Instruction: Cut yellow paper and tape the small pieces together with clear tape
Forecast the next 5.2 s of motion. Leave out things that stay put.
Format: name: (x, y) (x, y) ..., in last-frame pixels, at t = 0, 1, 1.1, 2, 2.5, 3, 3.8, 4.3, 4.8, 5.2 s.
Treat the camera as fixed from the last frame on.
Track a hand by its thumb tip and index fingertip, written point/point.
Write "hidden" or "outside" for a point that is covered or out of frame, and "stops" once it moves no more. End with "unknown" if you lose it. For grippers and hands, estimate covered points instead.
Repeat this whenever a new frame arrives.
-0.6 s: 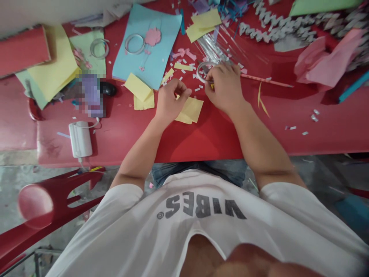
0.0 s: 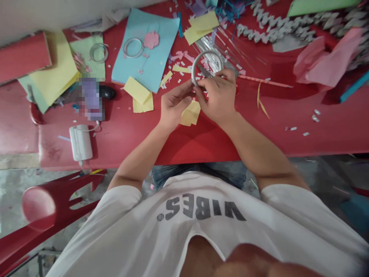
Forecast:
roll of tape: (208, 70) (202, 78) (201, 77) (205, 79) stops
left hand: (192, 98)/(195, 82) (189, 90)/(189, 94) (186, 88)/(185, 93) (187, 93)/(189, 88) (193, 103)/(200, 87) (197, 105)/(200, 92) (181, 97)/(186, 72) (173, 95)/(180, 72) (175, 95)/(187, 75) (188, 105)/(200, 80)
right hand: (198, 87)/(196, 89) (190, 95)/(192, 97) (191, 95)/(192, 97) (196, 93)/(197, 89) (200, 93)/(201, 90) (202, 90)/(207, 94) (202, 86)/(203, 87) (203, 90)/(201, 84) (201, 81)/(203, 82) (198, 88)/(198, 89)

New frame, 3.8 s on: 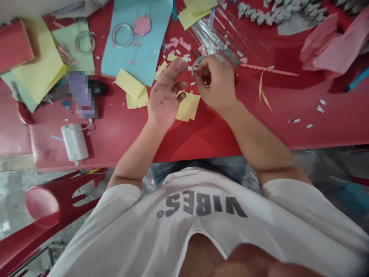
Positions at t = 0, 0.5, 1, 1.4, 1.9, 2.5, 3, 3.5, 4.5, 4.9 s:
small yellow paper piece: (190, 105) (190, 105) (190, 105) (190, 105) (190, 105) (190, 105) (190, 105) (185, 104) (186, 88) (183, 88)
left hand: (176, 91)/(181, 61) (167, 88)/(174, 61) (170, 89)/(182, 64) (184, 100)/(196, 70) (186, 101)/(198, 73) (181, 94)/(193, 72) (179, 88)/(187, 70) (184, 103)/(178, 91) (184, 91)/(183, 84) (183, 85)/(179, 88)
right hand: (199, 77)/(200, 78) (200, 81)/(198, 75) (198, 71)/(200, 73) (194, 80)/(195, 81) (200, 77)/(203, 81) (195, 77)/(196, 79) (201, 72)/(201, 79) (190, 86)/(188, 75) (191, 90)/(189, 76) (193, 86)/(193, 80)

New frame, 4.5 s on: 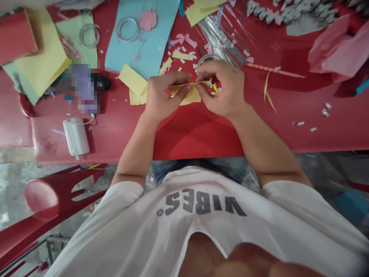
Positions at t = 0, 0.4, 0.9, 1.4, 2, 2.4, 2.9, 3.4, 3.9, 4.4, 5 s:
small yellow paper piece: (192, 85) (190, 85) (190, 84) (190, 85) (189, 86) (189, 88) (190, 89) (193, 89) (189, 89) (189, 88) (188, 92)
left hand: (189, 89)/(188, 81) (189, 83)/(184, 85) (193, 87)/(186, 88) (193, 89)/(189, 86) (195, 93)/(190, 84) (195, 91)/(195, 86) (193, 90)/(196, 90) (193, 92)/(192, 91) (192, 92)/(192, 82) stops
right hand: (196, 88)/(195, 73) (199, 84)/(199, 78) (195, 89)/(198, 77) (194, 90)/(197, 78) (193, 89)/(197, 78) (192, 90)/(199, 80) (197, 91)/(201, 82) (195, 92)/(201, 87) (193, 93)/(199, 89) (193, 92)/(194, 90) (196, 84)/(190, 83)

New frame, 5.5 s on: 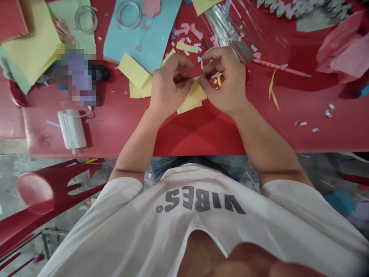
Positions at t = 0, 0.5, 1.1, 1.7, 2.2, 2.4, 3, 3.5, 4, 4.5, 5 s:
small yellow paper piece: (194, 88) (197, 96) stops
roll of tape: (213, 60) (213, 62) (221, 50) (216, 55) (214, 56) (222, 58) stops
left hand: (191, 82)/(193, 70) (191, 88)/(197, 70) (205, 86)/(206, 61) (201, 80)/(203, 68) (171, 59)/(185, 64) (168, 55)/(179, 65) (199, 88)/(210, 64) (199, 90)/(213, 64) (198, 91)/(210, 63) stops
right hand: (202, 80)/(202, 61) (208, 74)/(209, 78) (206, 68)/(205, 69) (203, 73)/(202, 74) (203, 75)/(200, 79) (210, 70)/(211, 72) (213, 70)/(212, 70) (213, 71)/(222, 76) (217, 59)/(235, 58) (219, 61)/(240, 57) (219, 61)/(230, 58)

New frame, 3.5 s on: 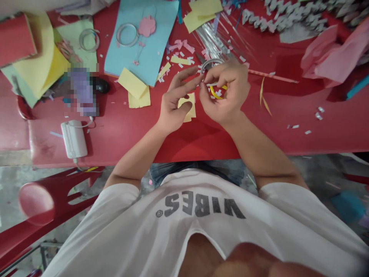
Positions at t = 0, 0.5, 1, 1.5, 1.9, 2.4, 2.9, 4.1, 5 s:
right hand: (203, 83)/(212, 87) (204, 75)/(221, 72) (207, 75)/(227, 70) (207, 75)/(218, 71) (197, 78)/(198, 80) (199, 82)/(211, 75) (196, 82)/(214, 76) (206, 79)/(213, 85) (202, 82)/(213, 86)

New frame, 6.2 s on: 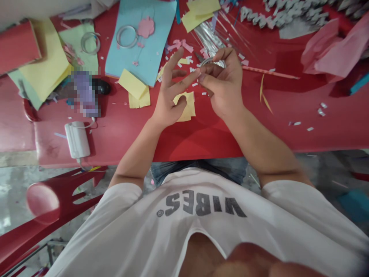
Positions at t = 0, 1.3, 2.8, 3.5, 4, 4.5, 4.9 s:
left hand: (191, 96)/(200, 74) (178, 90)/(186, 70) (190, 106)/(200, 75) (192, 107)/(201, 77) (188, 87)/(190, 78) (188, 94)/(190, 83) (185, 94)/(183, 76)
right hand: (201, 79)/(215, 64) (209, 80)/(202, 81) (202, 84)/(204, 85) (202, 83)/(205, 85) (193, 79)/(196, 85) (192, 83)/(192, 87) (195, 77)/(196, 78)

